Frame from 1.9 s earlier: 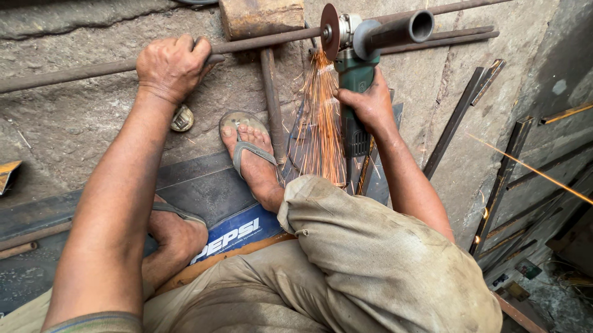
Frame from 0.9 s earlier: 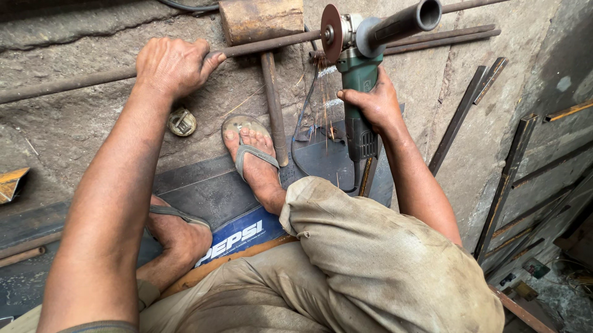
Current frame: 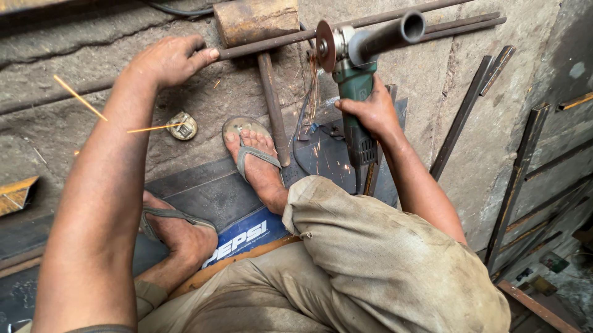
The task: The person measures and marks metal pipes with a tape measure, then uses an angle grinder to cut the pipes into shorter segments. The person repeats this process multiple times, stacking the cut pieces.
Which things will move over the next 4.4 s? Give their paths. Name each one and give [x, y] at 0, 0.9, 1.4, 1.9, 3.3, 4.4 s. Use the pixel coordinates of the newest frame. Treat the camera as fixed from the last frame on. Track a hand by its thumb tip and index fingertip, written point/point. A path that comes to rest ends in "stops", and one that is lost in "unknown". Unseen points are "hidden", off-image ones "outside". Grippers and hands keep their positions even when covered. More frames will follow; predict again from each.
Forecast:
green angle grinder: [355, 87] [360, 76] [361, 76] [359, 76] [356, 93] [385, 92]
long round metal pipe: [241, 51] [246, 51] [245, 50] [248, 50] [221, 53] [224, 75]
left hand: [217, 54]/[202, 49] [230, 58]/[200, 62] [231, 59]/[201, 63] [232, 56]/[204, 63] [231, 54]/[214, 55] [344, 165]/[352, 154]
right hand: [340, 104]/[358, 76] [343, 95]/[360, 69] [344, 94]/[363, 67] [343, 93]/[361, 66] [337, 110]/[357, 84] [361, 100]/[359, 94]

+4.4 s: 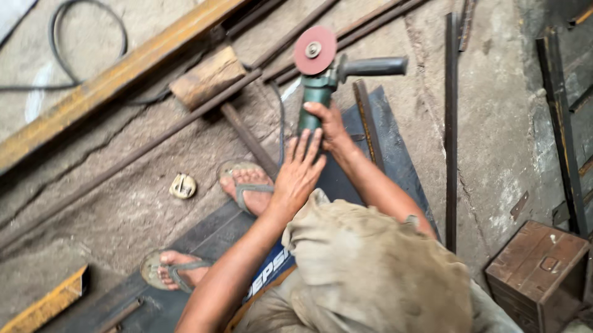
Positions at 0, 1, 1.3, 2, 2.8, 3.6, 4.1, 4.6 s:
green angle grinder: [317, 94] [338, 96] [393, 96] [400, 94] [375, 77] stops
long round metal pipe: [139, 154] [139, 154] [139, 154] [112, 147] [76, 109] stops
small tape measure: [183, 187] [183, 187] [183, 187] [183, 187] [164, 188] [163, 192] hidden hidden
left hand: [317, 169]/[320, 156] [336, 166]/[310, 134] [249, 160]/[238, 136] [96, 172]/[75, 176] [144, 205]/[106, 198] [154, 187]/[162, 171] [181, 254]/[161, 203] unknown
right hand: [310, 106]/[311, 100] [317, 112]/[330, 101] [377, 109]/[387, 95] [386, 106]/[403, 95] [177, 188]/[165, 187] [299, 147]/[294, 136] [288, 171]/[287, 160] [221, 161]/[227, 153]

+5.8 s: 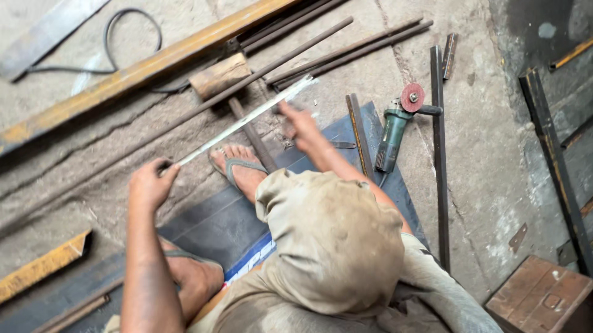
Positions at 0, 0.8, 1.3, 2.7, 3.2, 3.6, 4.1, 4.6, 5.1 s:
long round metal pipe: [181, 121] [181, 121] [181, 121] [172, 137] [172, 135] [172, 135] [169, 135] [164, 132] [176, 129]
small tape measure: [165, 169] [140, 133] [143, 139] [140, 144] [139, 142] [138, 142] [138, 142] [131, 136] [179, 156]
small white chalk piece: hidden hidden hidden [218, 102] [224, 103] [220, 101] [218, 102] [233, 124] [258, 132]
left hand: [180, 166]/[170, 163] [158, 127]/[146, 126] [158, 134]/[146, 132] [163, 138]/[151, 136] [164, 139]/[152, 137] [163, 137]/[152, 137] [164, 137]/[152, 137] [160, 135]/[148, 133] [198, 159]/[196, 161]
right hand: [283, 103]/[281, 107] [302, 45]/[299, 53] [303, 53]/[302, 61] [220, 103]/[221, 98] [224, 107]/[226, 103] [223, 102]/[224, 97] [219, 102]/[221, 97] [232, 125]/[231, 119] [259, 134]/[259, 128]

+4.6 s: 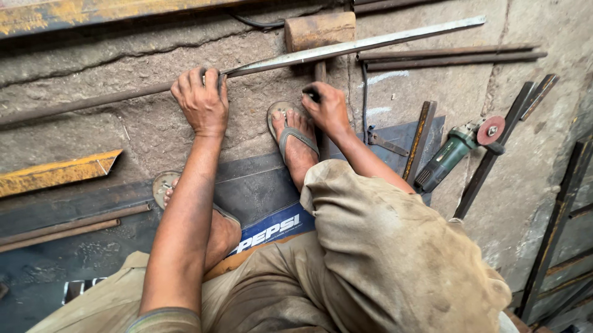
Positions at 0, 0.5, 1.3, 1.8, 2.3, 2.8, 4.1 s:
green angle grinder: [454, 153] [454, 153] [454, 153] [454, 153] [458, 150] [437, 110] [448, 115]
long round metal pipe: [227, 74] [241, 76] [217, 75] [274, 67] [288, 59] [294, 65] [313, 66]
small tape measure: [204, 79] [247, 117] [246, 124] [277, 124] stops
small white chalk piece: [305, 95] [328, 113] hidden hidden hidden hidden hidden
left hand: [225, 79]/[214, 73] [255, 119]/[249, 118] [173, 96]/[146, 79] [256, 79]/[243, 67] [246, 84]/[231, 59] [404, 173]/[386, 124] [297, 77]/[275, 64]
right hand: [304, 96]/[306, 89] [329, 116]/[330, 110] [248, 121]/[248, 108] [422, 154]/[433, 153] [450, 147]/[456, 145] [418, 118]/[429, 103] [431, 126]/[443, 108]

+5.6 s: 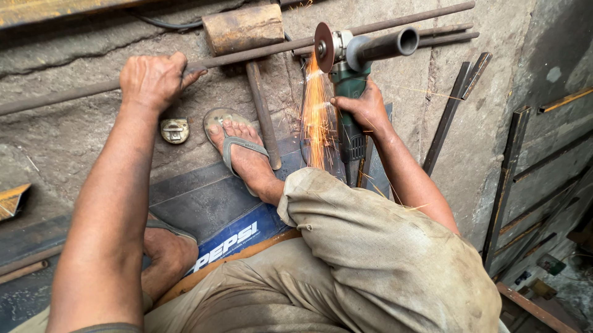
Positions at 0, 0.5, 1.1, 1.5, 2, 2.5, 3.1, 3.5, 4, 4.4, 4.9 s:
left hand: [204, 76]/[173, 74] [205, 72]/[176, 70] [217, 77]/[186, 75] [223, 73]/[191, 69] [222, 69]/[193, 70] [219, 64]/[197, 68] [219, 61]/[197, 70] [219, 59]/[199, 69] [226, 73]/[205, 62] [218, 57]/[189, 74] [220, 57]/[192, 74]

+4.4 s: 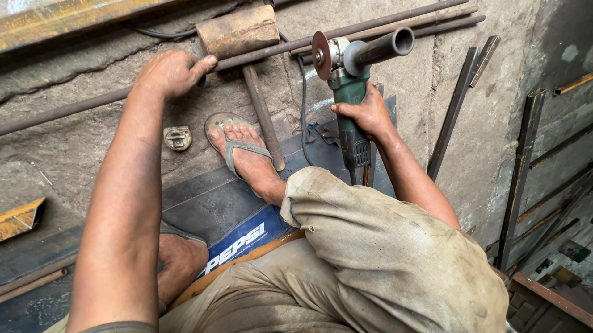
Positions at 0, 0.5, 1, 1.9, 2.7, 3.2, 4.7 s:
green angle grinder: [349, 93] [346, 89] [347, 92] [376, 86] [399, 113] [423, 123] [396, 133]
long round metal pipe: [236, 61] [236, 61] [172, 79] [157, 91] [157, 91] hidden [227, 55]
left hand: [215, 61]/[188, 79] [216, 61]/[190, 79] [217, 61]/[191, 77] [330, 160]/[332, 150] [313, 156]/[304, 125] unknown
right hand: [335, 108]/[347, 87] [333, 104]/[346, 83] [335, 107]/[346, 89] [353, 89]/[347, 86] [367, 121]/[376, 107] [402, 131]/[412, 121] [168, 125]/[169, 116]

